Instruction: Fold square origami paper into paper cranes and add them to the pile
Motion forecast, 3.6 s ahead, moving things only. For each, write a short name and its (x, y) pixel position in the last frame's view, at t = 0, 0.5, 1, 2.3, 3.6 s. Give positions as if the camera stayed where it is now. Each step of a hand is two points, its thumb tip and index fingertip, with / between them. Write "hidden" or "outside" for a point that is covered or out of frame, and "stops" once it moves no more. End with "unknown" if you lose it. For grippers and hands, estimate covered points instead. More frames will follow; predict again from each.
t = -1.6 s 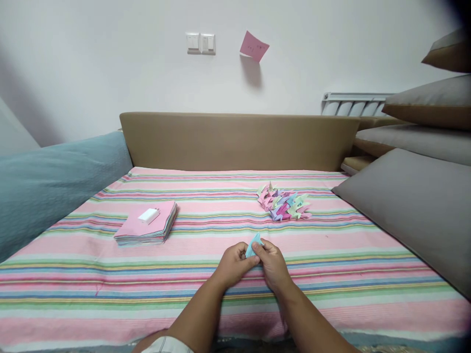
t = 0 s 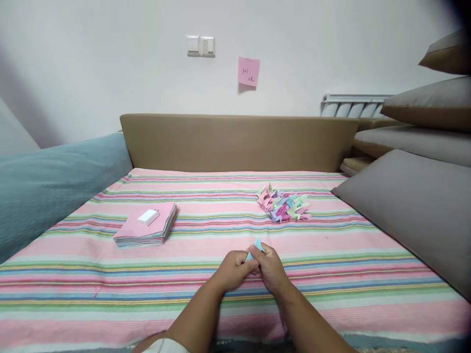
light blue folded origami paper: (255, 249) (255, 250) (247, 242) stops
left hand: (260, 261)/(259, 275) (261, 264)/(252, 276) (253, 251)/(254, 262) (247, 245)/(246, 261) (245, 243)/(243, 262)

